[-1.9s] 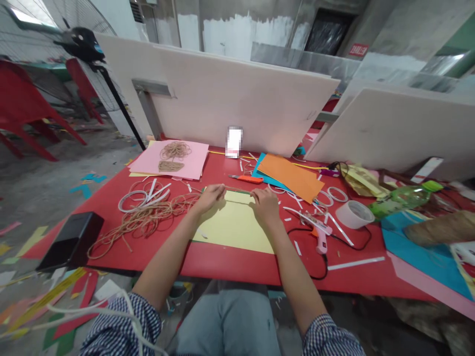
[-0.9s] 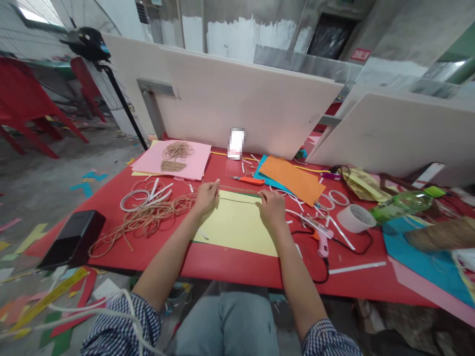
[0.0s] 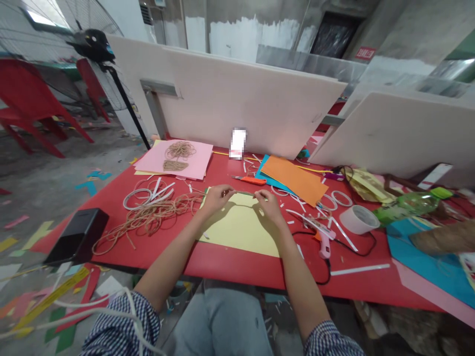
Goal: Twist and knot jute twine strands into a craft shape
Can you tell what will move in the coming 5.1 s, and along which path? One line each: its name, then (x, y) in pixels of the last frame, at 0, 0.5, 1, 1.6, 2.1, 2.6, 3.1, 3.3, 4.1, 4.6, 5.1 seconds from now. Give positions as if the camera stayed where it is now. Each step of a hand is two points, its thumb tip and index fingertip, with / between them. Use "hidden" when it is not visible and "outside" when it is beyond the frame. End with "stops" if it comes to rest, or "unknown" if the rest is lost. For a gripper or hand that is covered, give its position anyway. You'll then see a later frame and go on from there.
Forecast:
long jute twine strand: hidden hidden hidden hidden hidden hidden hidden hidden (217, 179) (241, 193) (250, 188)
left hand: (235, 191)/(234, 195) (232, 193)/(232, 197) (231, 189)/(230, 194) (228, 189)/(228, 194) (231, 193)/(231, 195) (228, 194)/(227, 194) (211, 178)/(214, 174) (208, 188)/(203, 184) (219, 185)/(215, 176) (234, 198)/(235, 194) (215, 183)/(203, 190)
right hand: (255, 191)/(254, 199) (257, 191)/(255, 197) (258, 191)/(255, 197) (259, 192)/(254, 198) (254, 194)/(252, 198) (264, 194)/(262, 198) (263, 190)/(264, 187) (260, 193)/(258, 190) (248, 198)/(245, 191) (247, 196)/(242, 198) (304, 189)/(294, 190)

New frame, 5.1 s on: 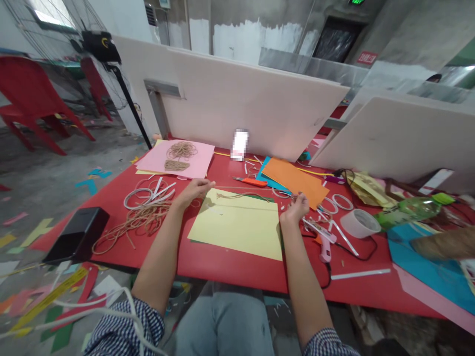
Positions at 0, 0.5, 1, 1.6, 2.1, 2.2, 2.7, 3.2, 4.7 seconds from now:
long jute twine strand: (251, 190) (242, 197) (238, 194) (250, 196) (255, 193) (254, 193) (252, 185) (248, 184) (234, 194)
left hand: (216, 184)/(204, 191) (215, 172)/(208, 184) (234, 185)/(229, 192) (247, 198)/(248, 200) (229, 201)/(227, 203) (221, 196)/(220, 200) (227, 187)/(235, 182) (250, 168)/(263, 189) (233, 188)/(223, 192)
right hand: (305, 192)/(295, 193) (280, 188)/(276, 185) (244, 201)/(243, 212) (252, 192)/(248, 198) (285, 184)/(281, 189) (287, 183)/(283, 189) (270, 179)/(262, 187) (253, 169)/(250, 179) (258, 188)/(259, 188)

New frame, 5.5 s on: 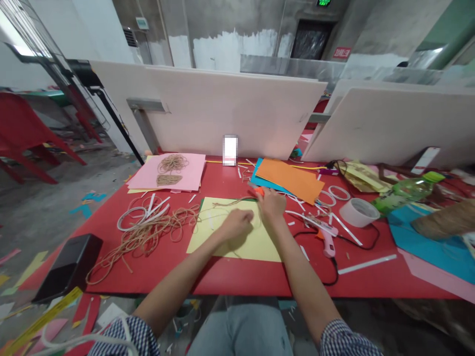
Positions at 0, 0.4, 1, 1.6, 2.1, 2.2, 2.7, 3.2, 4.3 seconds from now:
long jute twine strand: (232, 211) (237, 200) (244, 200) (241, 200) (236, 207) (235, 207) (235, 207) (236, 206) (253, 200)
orange utility knife: (257, 192) (265, 198) (273, 204) stops
left hand: (249, 219)/(246, 223) (240, 197)/(231, 207) (246, 204)/(236, 214) (239, 199)/(240, 199) (239, 198)/(236, 201) (238, 197)/(236, 201) (240, 195)/(238, 201) (243, 197)/(239, 202) (255, 211)/(254, 203)
right hand: (261, 192)/(265, 189) (264, 197)/(268, 195) (246, 194)/(242, 198) (242, 197)/(243, 207) (233, 203)/(235, 212) (233, 203)/(235, 213) (235, 204)/(234, 211) (236, 205)/(235, 209) (267, 182)/(268, 185)

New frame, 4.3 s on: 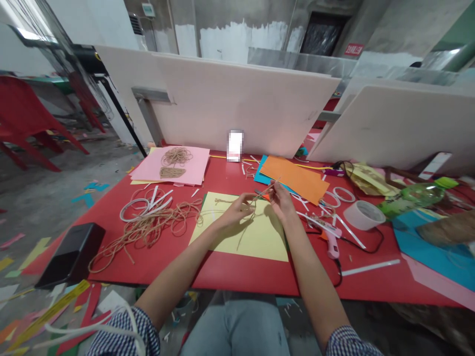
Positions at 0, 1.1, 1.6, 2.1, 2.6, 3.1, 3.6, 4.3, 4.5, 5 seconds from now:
long jute twine strand: (257, 197) (256, 193) (259, 197) (260, 198) (264, 200) (261, 193) (262, 194) (240, 198) (239, 200) (243, 196)
left hand: (258, 208)/(257, 200) (226, 194)/(222, 200) (248, 199)/(252, 196) (259, 207)/(258, 210) (261, 210)/(260, 222) (237, 197)/(234, 205) (234, 199)/(229, 202) (234, 198)/(233, 202) (237, 203)/(238, 205) (225, 199)/(222, 202)
right hand: (272, 180)/(273, 183) (293, 179)/(292, 183) (268, 181)/(268, 184) (267, 181)/(264, 183) (272, 181)/(269, 186) (300, 179)/(295, 185) (306, 182)/(302, 186) (261, 190)/(255, 185) (240, 203)/(235, 195) (265, 191)/(261, 193)

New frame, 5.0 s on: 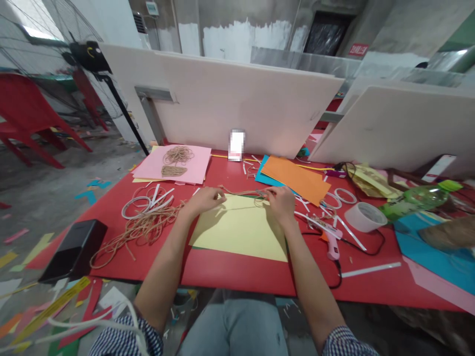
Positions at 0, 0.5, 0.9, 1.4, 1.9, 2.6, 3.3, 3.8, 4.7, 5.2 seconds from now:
left hand: (226, 198)/(223, 201) (196, 168)/(206, 172) (247, 179)/(244, 177) (248, 196)/(244, 205) unknown
right hand: (267, 191)/(262, 193) (256, 180)/(255, 182) (240, 183)/(241, 185) (247, 194)/(246, 197) (247, 191)/(247, 195) (250, 192)/(252, 199) (256, 185)/(249, 193) (245, 191)/(244, 195) (246, 194)/(247, 199) (254, 189)/(253, 191)

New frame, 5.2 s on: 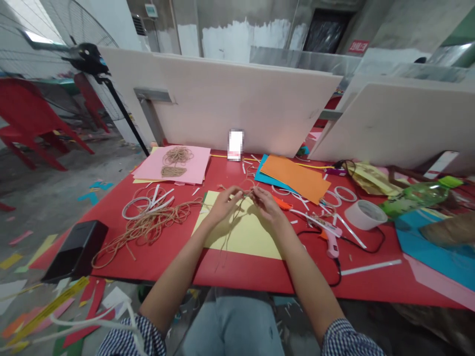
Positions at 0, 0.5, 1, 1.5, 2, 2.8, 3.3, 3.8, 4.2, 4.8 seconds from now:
long jute twine strand: (244, 196) (230, 198) (238, 193) (242, 196) (241, 194) (247, 194) (247, 194) (247, 196) (258, 190) (262, 193)
left hand: (243, 193)/(242, 197) (223, 179)/(223, 185) (222, 181)/(224, 196) (242, 196)/(245, 200) (239, 194)/(240, 202) (243, 199)/(245, 206) (243, 200)/(244, 209) (242, 201)/(242, 209) (235, 195)/(234, 204) (228, 193)/(226, 196)
right hand: (252, 188)/(251, 190) (235, 200)/(229, 203) (253, 188)/(253, 194) (242, 196)/(243, 197) (242, 195)/(242, 196) (251, 188)/(252, 193) (249, 188)/(250, 189) (250, 188)/(252, 190) (286, 176)/(287, 183) (307, 178)/(306, 186)

